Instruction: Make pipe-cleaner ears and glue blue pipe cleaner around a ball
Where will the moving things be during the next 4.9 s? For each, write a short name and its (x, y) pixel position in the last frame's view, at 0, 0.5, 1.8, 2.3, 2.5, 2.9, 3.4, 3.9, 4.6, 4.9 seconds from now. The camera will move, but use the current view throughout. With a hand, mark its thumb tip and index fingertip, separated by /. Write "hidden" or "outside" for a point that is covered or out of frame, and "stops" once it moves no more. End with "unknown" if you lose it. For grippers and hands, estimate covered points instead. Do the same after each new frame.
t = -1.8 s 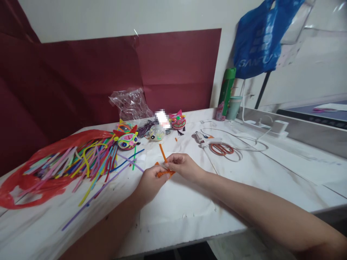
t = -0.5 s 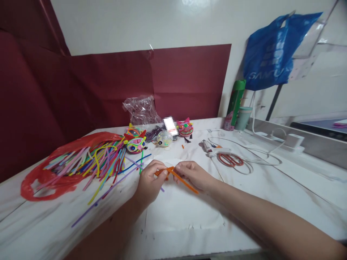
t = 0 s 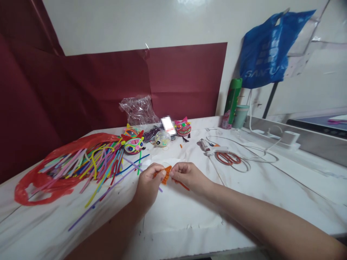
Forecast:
orange pipe-cleaner triangle ear: (166, 175) (165, 180) (165, 178) (166, 183) (166, 176) (168, 176) (166, 177) (168, 184) (166, 175) (165, 174)
left hand: (163, 171)/(166, 175) (166, 173)/(167, 179) (166, 170)/(165, 174) (169, 176)/(167, 178) (166, 171)/(165, 172) (166, 173)/(169, 174) (166, 170)/(165, 171) (168, 178)/(167, 180) (163, 171)/(164, 173) (163, 169)/(162, 170)
right hand: (167, 175)/(172, 177) (168, 177)/(172, 180) (170, 175)/(171, 177) (172, 174)/(171, 177) (175, 167)/(174, 167) (174, 173)/(172, 176) (173, 170)/(169, 169) (170, 175)/(170, 179) (175, 168)/(172, 168) (177, 168)/(173, 169)

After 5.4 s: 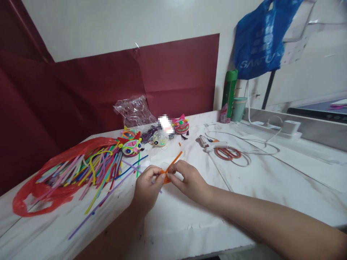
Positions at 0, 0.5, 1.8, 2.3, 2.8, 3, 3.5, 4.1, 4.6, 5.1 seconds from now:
orange pipe-cleaner triangle ear: (165, 177) (164, 178) (164, 179) (164, 181) (163, 182) (163, 182) (160, 180) (166, 182) (162, 175) (165, 169)
left hand: (162, 175)/(164, 177) (162, 176)/(164, 180) (161, 176)/(161, 178) (161, 177)/(159, 173) (155, 164)/(158, 165) (160, 170)/(159, 172) (161, 171)/(160, 171) (163, 172)/(165, 174) (163, 170)/(160, 170) (165, 172)/(164, 173)
right hand: (170, 174)/(169, 177) (169, 175)/(168, 179) (168, 179)/(165, 184) (168, 180)/(167, 187) (167, 176)/(167, 180) (167, 178)/(167, 181) (165, 176)/(166, 177) (168, 176)/(170, 178) (164, 177)/(166, 178) (165, 174)/(169, 176)

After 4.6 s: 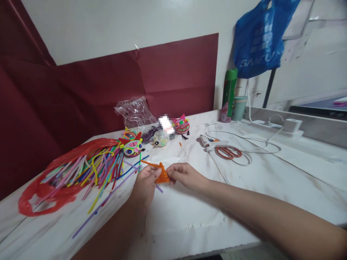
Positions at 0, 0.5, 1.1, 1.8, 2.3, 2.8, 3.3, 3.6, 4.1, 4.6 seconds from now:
orange pipe-cleaner triangle ear: (163, 175) (165, 168) (163, 167) (163, 172) (163, 170) (165, 170) (163, 171) (165, 172) (165, 177) (173, 183)
left hand: (164, 169)/(161, 169) (165, 172)/(165, 172) (164, 170)/(161, 171) (165, 172)/(163, 176) (163, 169)/(162, 172) (165, 172)/(161, 174) (165, 170)/(164, 170) (167, 172)/(166, 174) (162, 171)/(161, 178) (167, 177)/(165, 183)
right hand: (165, 176)/(167, 178) (165, 174)/(170, 175) (166, 172)/(170, 175) (165, 177)/(170, 181) (171, 169)/(171, 175) (170, 171)/(172, 174) (170, 174)/(167, 171) (167, 170)/(169, 175) (164, 175)/(168, 180) (165, 172)/(169, 177)

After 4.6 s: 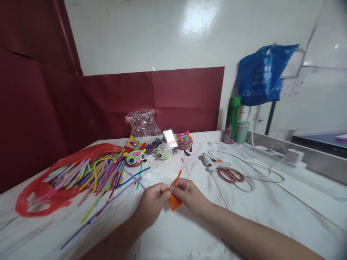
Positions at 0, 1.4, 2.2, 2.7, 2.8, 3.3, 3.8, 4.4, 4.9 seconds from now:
orange pipe-cleaner triangle ear: (175, 200) (167, 187) (167, 185) (169, 192) (169, 193) (173, 199) (175, 204) (169, 192) (167, 190)
red-handled scissors: (227, 174) (224, 168) (228, 166) (204, 183) (193, 193) (183, 197) (184, 199) (194, 181) (202, 170)
short orange pipe-cleaner piece: hidden hidden hidden hidden hidden hidden hidden (188, 168) (194, 160)
left hand: (169, 193)/(167, 199) (164, 180)/(159, 190) (163, 179)/(159, 188) (162, 184)/(161, 190) (162, 186)/(161, 191) (166, 196)/(166, 198) (167, 198)/(169, 198) (163, 185)/(162, 191) (163, 183)/(162, 186)
right hand: (169, 187)/(171, 193) (206, 156)/(206, 153) (226, 169)/(226, 165) (203, 193)/(199, 183) (192, 207)/(187, 192) (179, 211)/(181, 198) (178, 212)/(183, 201) (189, 186)/(188, 181) (199, 173)/(196, 174)

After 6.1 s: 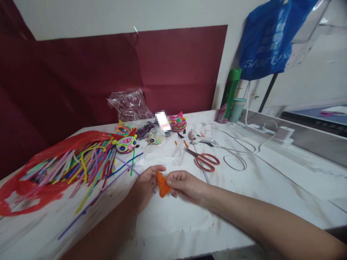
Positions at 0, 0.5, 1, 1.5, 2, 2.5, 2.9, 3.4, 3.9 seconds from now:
orange pipe-cleaner triangle ear: (163, 186) (167, 171) (169, 173) (169, 174) (165, 170) (164, 182) (174, 158) (175, 174) (173, 173)
left hand: (160, 176)/(163, 171) (165, 177)/(164, 186) (164, 183)/(169, 181) (158, 176)/(160, 168) (160, 175)/(159, 183) (163, 178)/(161, 185) (145, 162)/(145, 160) (156, 178)/(157, 169) (154, 179)/(156, 180)
right hand: (167, 180)/(168, 185) (167, 174)/(173, 181) (168, 177)/(172, 184) (169, 176)/(172, 184) (172, 167)/(172, 178) (166, 185)/(170, 189) (174, 163)/(180, 168) (180, 171)/(179, 172) (177, 177)/(173, 177)

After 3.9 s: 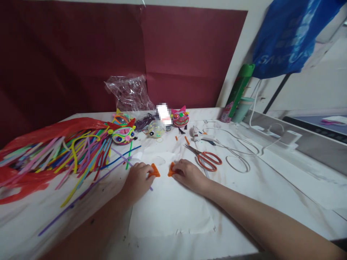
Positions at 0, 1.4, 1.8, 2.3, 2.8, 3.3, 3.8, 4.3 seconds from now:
light purple pipe cleaner: (128, 162) (128, 162) (127, 190) (131, 183) (131, 180) (125, 183) stops
left hand: (151, 175)/(153, 176) (153, 181)/(153, 186) (131, 177)/(131, 182) (132, 155)/(131, 160) (125, 159)/(114, 172) (128, 155)/(121, 167) (133, 158)/(126, 170) (138, 160)/(137, 159)
right hand: (176, 175)/(172, 174) (177, 181)/(178, 189) (175, 182)/(174, 190) (175, 181)/(173, 189) (174, 182)/(172, 189) (177, 172)/(171, 176) (154, 126)/(160, 118) (166, 119)/(155, 127)

